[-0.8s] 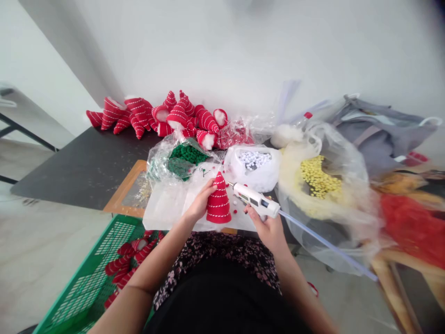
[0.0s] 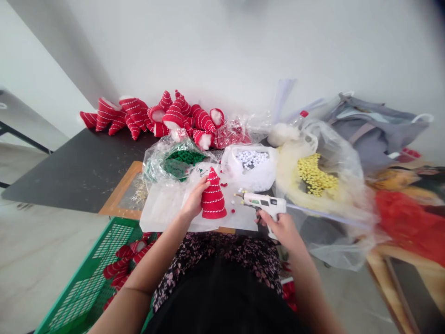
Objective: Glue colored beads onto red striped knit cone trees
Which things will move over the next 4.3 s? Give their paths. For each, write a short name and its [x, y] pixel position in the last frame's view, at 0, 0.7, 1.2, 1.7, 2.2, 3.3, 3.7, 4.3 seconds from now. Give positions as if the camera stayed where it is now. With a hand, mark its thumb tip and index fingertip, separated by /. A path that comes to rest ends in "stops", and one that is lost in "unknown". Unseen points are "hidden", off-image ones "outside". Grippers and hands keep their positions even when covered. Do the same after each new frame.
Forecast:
red striped knit cone tree: [213, 197] [215, 184] [216, 186] [217, 187] [214, 185] stops
white bead: hidden hidden hidden [222, 189] [217, 185] [215, 187] stops
yellow bead: hidden hidden hidden hidden [243, 191] [224, 185] [227, 178] [223, 184]
left hand: [211, 182]/[212, 177] [214, 169]/[217, 169] [215, 172]/[217, 172] [218, 174]/[219, 172] [213, 170]/[215, 169] stops
right hand: [257, 211]/[258, 217] [255, 201]/[249, 200] [250, 196]/[246, 196] [223, 190]/[218, 192] [245, 193]/[240, 194] [225, 185]/[223, 187] [229, 177]/[227, 176] [224, 183]/[223, 185]

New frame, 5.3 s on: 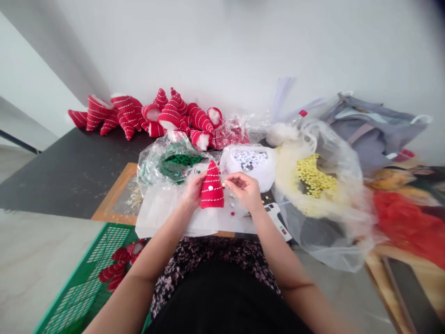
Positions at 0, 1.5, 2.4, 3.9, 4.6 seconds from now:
white bead: [211, 187] [212, 189] [218, 194] [220, 190] hidden
yellow bead: [223, 184] [222, 186] hidden hidden [213, 194]
left hand: [209, 173]/[214, 173] [210, 174]/[215, 171] [215, 177]/[216, 170] [216, 176]/[216, 171] [219, 178]/[216, 175]
right hand: [223, 182]/[225, 181] [230, 184]/[227, 184] [223, 180]/[219, 176] [236, 192]/[230, 190] [220, 186]/[212, 184]

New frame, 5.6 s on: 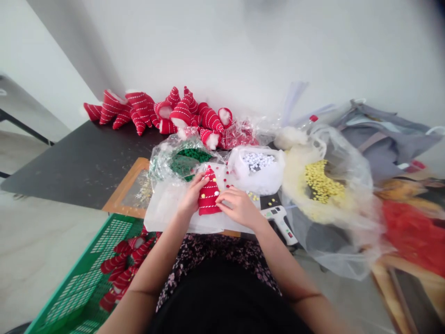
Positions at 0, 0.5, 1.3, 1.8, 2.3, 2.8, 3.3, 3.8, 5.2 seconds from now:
red striped knit cone tree: [209, 194] [205, 196] [212, 198] [214, 199] [209, 200] [211, 206] [209, 202] [209, 205] [212, 210]
white bead: [216, 193] [212, 196] [219, 197] [217, 198] [216, 200] [217, 206] [212, 203] [212, 205] [217, 210]
yellow bead: [203, 196] [198, 198] [205, 200] [209, 200] [202, 203] [203, 208] [199, 206] [199, 208] [202, 212]
yellow bead: hidden [208, 182] [216, 184] [215, 185] [214, 186] [216, 190] [211, 187] [212, 190] [215, 194]
left hand: [211, 178]/[209, 176] [208, 182]/[206, 178] [210, 180]/[210, 179] [214, 181]/[213, 179] [208, 183]/[207, 181] [209, 187]/[210, 183] [207, 185]/[209, 182] [207, 187]/[208, 183] [211, 190]/[210, 185]
right hand: [216, 203]/[216, 208] [226, 184]/[224, 188] [224, 188]/[223, 189] [217, 191]/[213, 195] [209, 165]/[205, 166] [203, 165]/[198, 166] [217, 181]/[218, 177] [221, 177]/[218, 178] [214, 184]/[212, 188]

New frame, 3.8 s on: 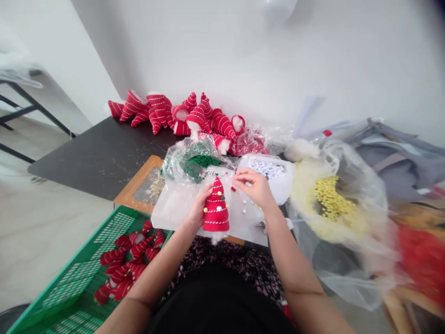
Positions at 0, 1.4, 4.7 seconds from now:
left hand: [215, 190]/[216, 186] [219, 193]/[219, 188] [126, 165]/[130, 157]
right hand: [231, 182]/[227, 182] [223, 187]/[221, 191] unknown

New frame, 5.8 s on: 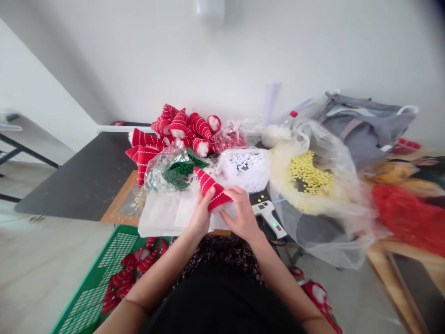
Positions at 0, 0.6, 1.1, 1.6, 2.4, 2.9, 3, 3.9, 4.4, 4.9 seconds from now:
white hot glue gun: [266, 211] [262, 210] [260, 207] [247, 211] [251, 211] [247, 212] [247, 212] [246, 208] [253, 205] [251, 205]
right hand: [226, 209]/[224, 193] [266, 213]/[269, 210] [258, 219]/[265, 214] [241, 219]/[240, 220] [244, 218]/[244, 227] [240, 218]/[245, 230] [240, 218]/[246, 230] [239, 215]/[241, 220] [247, 211]/[246, 218] [244, 212]/[245, 224]

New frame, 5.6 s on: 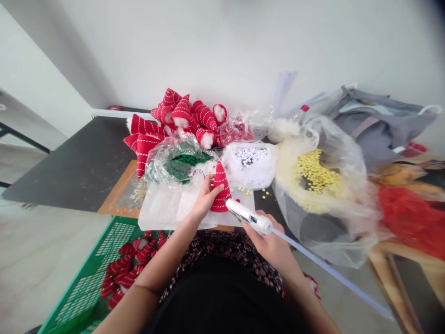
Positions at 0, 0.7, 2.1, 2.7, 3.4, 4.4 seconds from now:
white hot glue gun: [250, 218] [256, 216] [254, 201] [257, 200] [254, 202] [260, 202]
left hand: [224, 185]/[218, 178] [222, 182]/[216, 179] [214, 182]/[214, 180] stops
right hand: [245, 221]/[245, 222] [250, 220]/[250, 220] [245, 208]/[248, 218] [249, 206]/[251, 203] [246, 207]/[249, 201] [252, 208]/[254, 207]

